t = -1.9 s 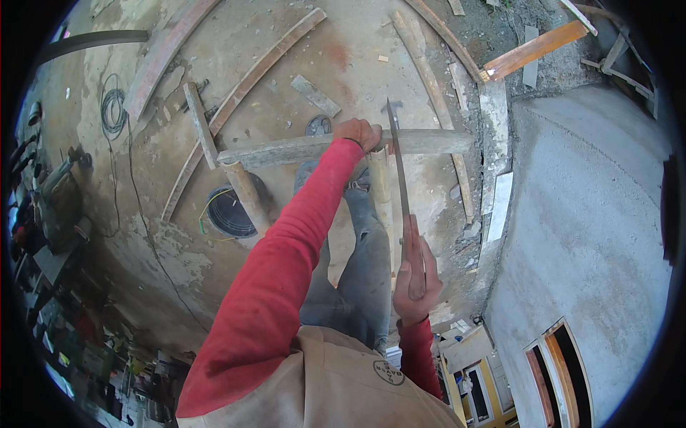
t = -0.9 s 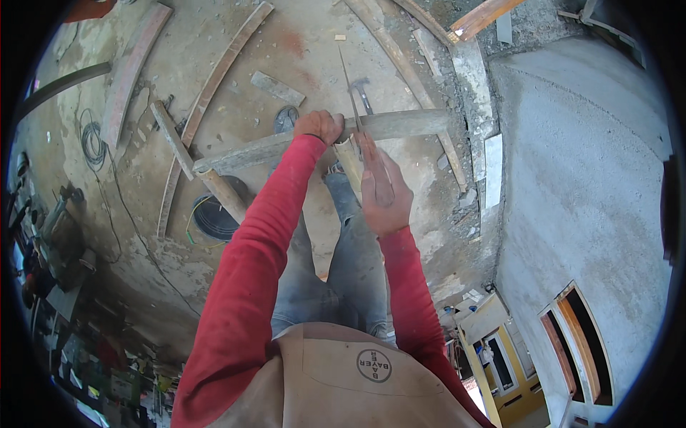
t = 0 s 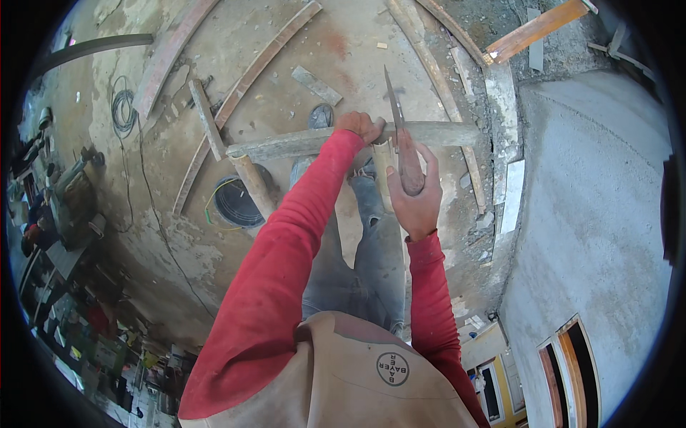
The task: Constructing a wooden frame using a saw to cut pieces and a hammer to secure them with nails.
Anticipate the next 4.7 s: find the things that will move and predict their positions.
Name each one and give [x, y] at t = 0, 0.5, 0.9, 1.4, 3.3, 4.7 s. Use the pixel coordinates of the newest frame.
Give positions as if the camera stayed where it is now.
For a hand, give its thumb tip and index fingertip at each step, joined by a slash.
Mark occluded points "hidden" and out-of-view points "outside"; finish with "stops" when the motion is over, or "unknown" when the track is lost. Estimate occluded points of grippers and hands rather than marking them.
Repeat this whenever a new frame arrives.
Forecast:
hand saw with wooden handle: [401, 134] [415, 210] [416, 207] [422, 220] [417, 136] [421, 147]
left hand: [380, 123]/[363, 130] [392, 130]/[367, 131] [386, 140]/[365, 131] [391, 141]/[368, 130] [397, 140]/[373, 129] [397, 137]/[374, 128]
right hand: [398, 165]/[418, 142] [417, 249]/[428, 220] [417, 246]/[435, 219] [422, 261]/[428, 232] [416, 180]/[428, 167] [418, 185]/[428, 172]

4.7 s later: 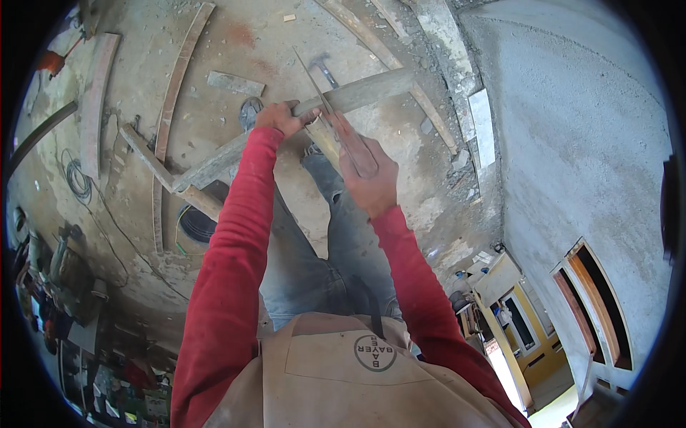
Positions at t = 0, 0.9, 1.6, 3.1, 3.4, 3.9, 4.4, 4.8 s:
hand saw with wooden handle: [333, 118] [356, 171] [318, 89] [358, 184] [320, 93] [326, 81] [322, 88] [356, 192]
right hand: [342, 162]/[353, 142] [370, 203]/[367, 174] [326, 124]/[337, 114] [371, 226]/[369, 195] [327, 124]/[340, 113] [326, 117]/[336, 109] [326, 120]/[337, 111] [365, 236]/[371, 209]

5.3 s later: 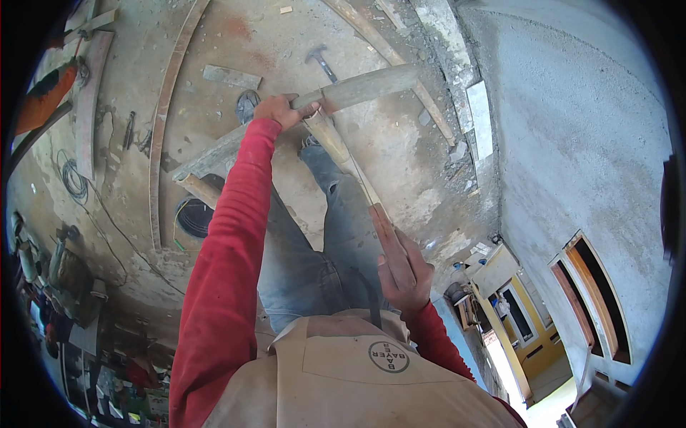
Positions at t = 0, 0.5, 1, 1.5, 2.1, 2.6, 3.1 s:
hand saw with wooden handle: [371, 198] [356, 179] [338, 129] [326, 86] [363, 132] [406, 182] [410, 193]
wooden frame with grey crossbar: [234, 141] [225, 154] [223, 153] [223, 157] [213, 158] [218, 169] [239, 153]
left hand: [318, 105]/[295, 103] [313, 107]/[289, 102] [308, 105]/[287, 98] [315, 107]/[294, 99] [300, 106]/[275, 97] [304, 117]/[276, 108] [324, 116]/[296, 112]
right hand: [373, 240]/[389, 209] [355, 228]/[374, 195] [335, 178]/[356, 150] [323, 121]/[342, 109] [363, 151]/[375, 142] [422, 193]/[414, 203] [439, 207]/[429, 213]

